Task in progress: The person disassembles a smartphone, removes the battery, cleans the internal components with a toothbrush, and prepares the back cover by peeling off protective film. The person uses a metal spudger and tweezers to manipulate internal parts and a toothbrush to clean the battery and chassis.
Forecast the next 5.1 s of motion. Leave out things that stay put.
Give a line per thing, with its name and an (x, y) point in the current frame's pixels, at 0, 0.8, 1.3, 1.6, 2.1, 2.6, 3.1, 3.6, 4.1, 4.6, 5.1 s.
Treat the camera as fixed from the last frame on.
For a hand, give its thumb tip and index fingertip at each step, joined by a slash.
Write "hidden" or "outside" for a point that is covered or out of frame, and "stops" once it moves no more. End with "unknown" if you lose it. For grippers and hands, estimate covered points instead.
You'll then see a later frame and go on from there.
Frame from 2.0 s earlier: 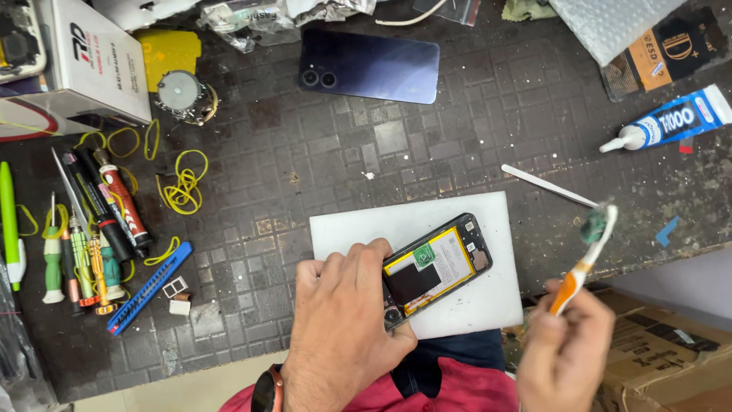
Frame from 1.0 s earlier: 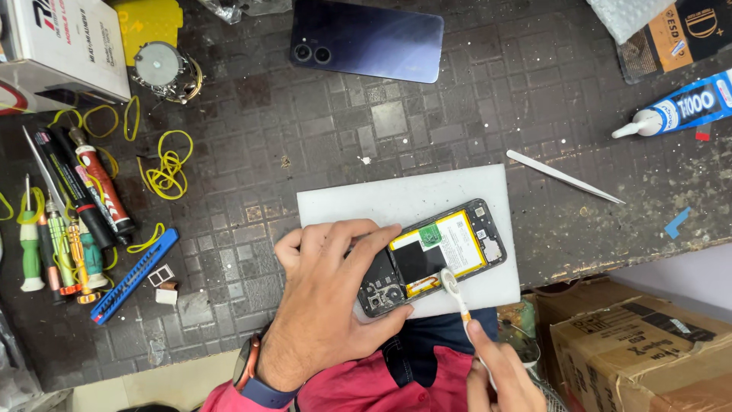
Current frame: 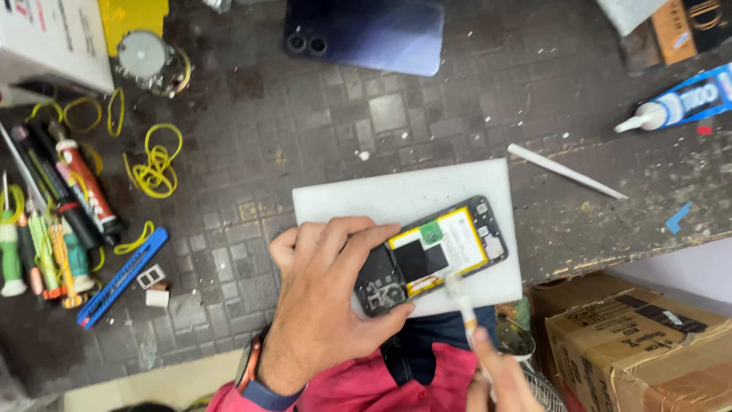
white and orange toothbrush: (474, 333) (487, 335) (468, 340) (487, 336) (481, 334) (488, 336) (538, 329) (452, 302) (423, 304) (501, 293) (502, 319)
left hand: (404, 312)/(391, 229) (407, 309)/(434, 276) (408, 311)/(434, 273) (408, 310)/(434, 275) (405, 307)/(433, 274) (407, 307)/(434, 274) (404, 309)/(433, 276) (405, 316)/(436, 272) (411, 318)/(431, 275) (402, 314)/(435, 276) (405, 321)/(417, 257)
right hand: (483, 372)/(483, 339) (503, 368)/(496, 335) (501, 383)/(489, 346) (518, 383)/(511, 339) (505, 376)/(499, 338) (520, 377)/(512, 340) (509, 338)/(519, 317) (460, 305)/(458, 284) (454, 298)/(443, 279) (509, 308)/(514, 284) (509, 326)/(500, 302)

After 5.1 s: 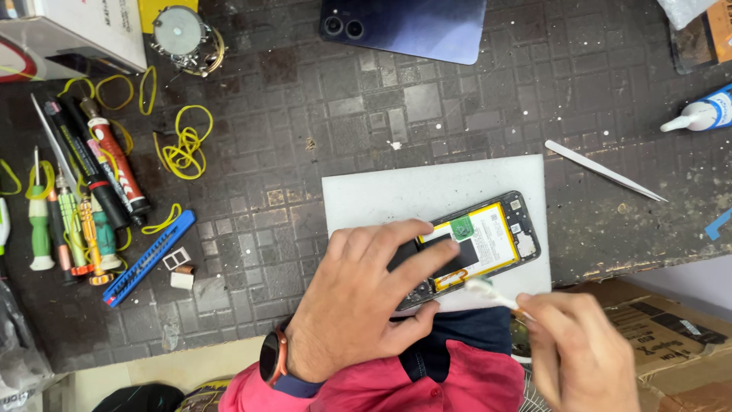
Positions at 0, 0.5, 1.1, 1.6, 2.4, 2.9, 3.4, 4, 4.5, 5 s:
white and orange toothbrush: (527, 314) (499, 306) (500, 307) (492, 308) (493, 310) (450, 265) (459, 261) (505, 246) (506, 243) (489, 253)
opened smartphone with exposed battery: (462, 248) (452, 249) (450, 251) (454, 253) (448, 253) (448, 252) (450, 250) stops
left hand: (431, 309)/(450, 244) (402, 314)/(385, 234) (400, 321)/(381, 236) (401, 320)/(386, 237) (400, 317)/(379, 233) (397, 322)/(383, 236) (399, 320)/(383, 236) (398, 318)/(386, 237) (399, 314)/(387, 236) (402, 312)/(388, 234)
right hand: (533, 322)/(527, 296) (516, 336)/(464, 297) (521, 338)/(462, 293) (509, 336)/(455, 299) (504, 335)/(450, 300) (469, 291)/(414, 265) (468, 278)/(421, 252) (503, 260)/(466, 224) (506, 257)/(471, 225) (488, 258)/(455, 225)

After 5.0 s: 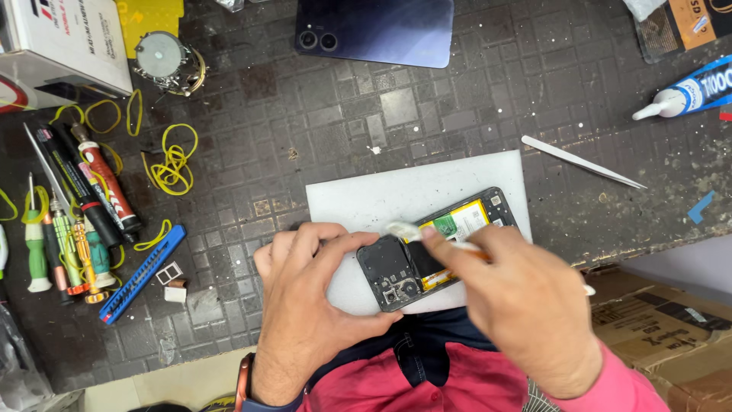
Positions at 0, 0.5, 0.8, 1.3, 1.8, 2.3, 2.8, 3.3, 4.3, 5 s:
white and orange toothbrush: (471, 252) (545, 230) (582, 244) (550, 242) (543, 305) (535, 306) (517, 316) (529, 302) (548, 305) (522, 316)
right hand: (471, 257)/(436, 227) (542, 238)/(526, 199) (577, 256)/(563, 220) (545, 253)/(531, 216) (537, 309)/(533, 269) (519, 309)/(514, 275) (516, 309)/(509, 277) (522, 302)/(523, 271) (547, 305)/(539, 282) (520, 315)/(518, 288)

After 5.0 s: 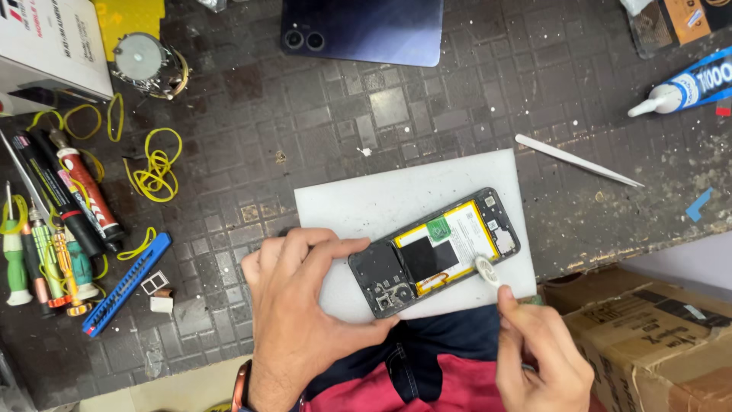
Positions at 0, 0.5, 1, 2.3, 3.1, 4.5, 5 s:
white and orange toothbrush: (516, 320) (503, 328) (507, 327) (517, 293) (492, 259) (509, 308) (489, 304)
right hand: (513, 320)/(511, 293) (493, 322)/(486, 297) (504, 332)/(491, 301) (487, 294)/(504, 266) (455, 278)/(475, 264) (464, 299)/(460, 275) (479, 294)/(468, 276)

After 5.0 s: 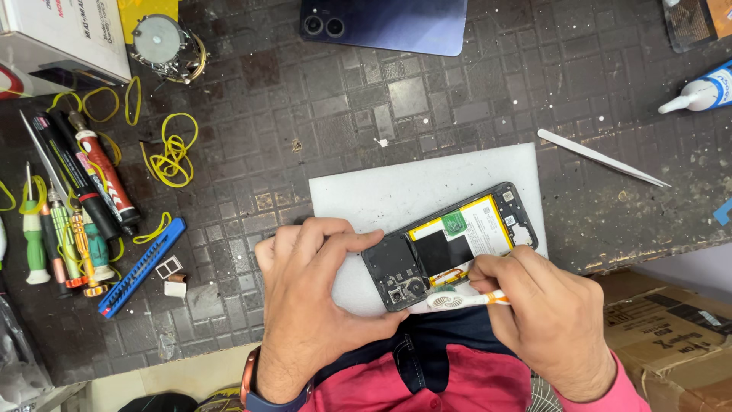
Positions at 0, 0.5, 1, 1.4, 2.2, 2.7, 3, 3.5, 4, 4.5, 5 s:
white and orange toothbrush: (503, 298) (585, 275) (601, 278) (545, 286) (505, 252) (506, 260) (546, 300) (466, 343) (521, 325) (576, 303) (552, 284)
right hand: (494, 287)/(483, 268) (555, 250)/(564, 254) (589, 280)/(609, 252) (477, 293)/(526, 257) (462, 287)/(492, 251) (486, 277)/(490, 251) (533, 295)/(536, 270) (470, 345)/(458, 321) (522, 322)/(518, 294) (558, 301)/(561, 279) (565, 274)/(561, 251)

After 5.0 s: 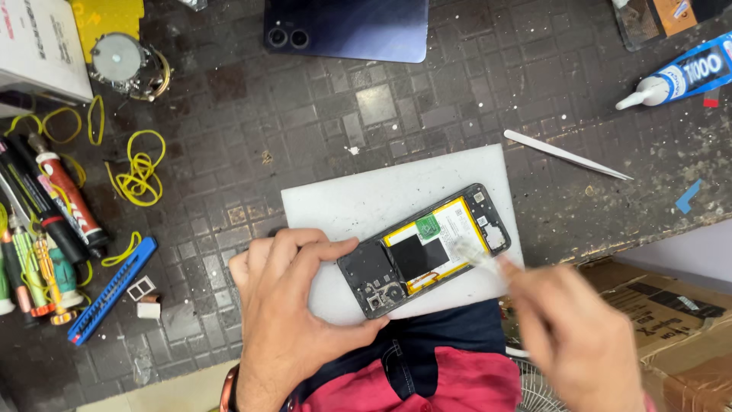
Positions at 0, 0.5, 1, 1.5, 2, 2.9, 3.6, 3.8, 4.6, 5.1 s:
white and orange toothbrush: (524, 283) (460, 272) (516, 223) (475, 200) (473, 206) (589, 308) (576, 325) (637, 326) (518, 297) (545, 287)
opened smartphone with exposed battery: (424, 251) (423, 249) (417, 252) (422, 264) (427, 268) (458, 264) (469, 246) (503, 255) (428, 287) (376, 291)
left hand: (381, 318)/(350, 245) (376, 318)/(346, 247) (376, 319)/(349, 242) (373, 333)/(353, 255) (376, 333)/(353, 261) (375, 327)/(351, 260) (377, 327)/(347, 262) (369, 353)/(338, 273) (440, 346)/(439, 260) (367, 332)/(388, 256)
right hand: (535, 272)/(530, 250) (455, 277)/(441, 250) (475, 281)/(496, 189) (461, 290)/(454, 189) (457, 291)/(450, 205) (510, 282)/(536, 276) (495, 268)/(542, 288) (538, 283)/(584, 287) (480, 308)/(483, 307) (524, 291)/(515, 281)

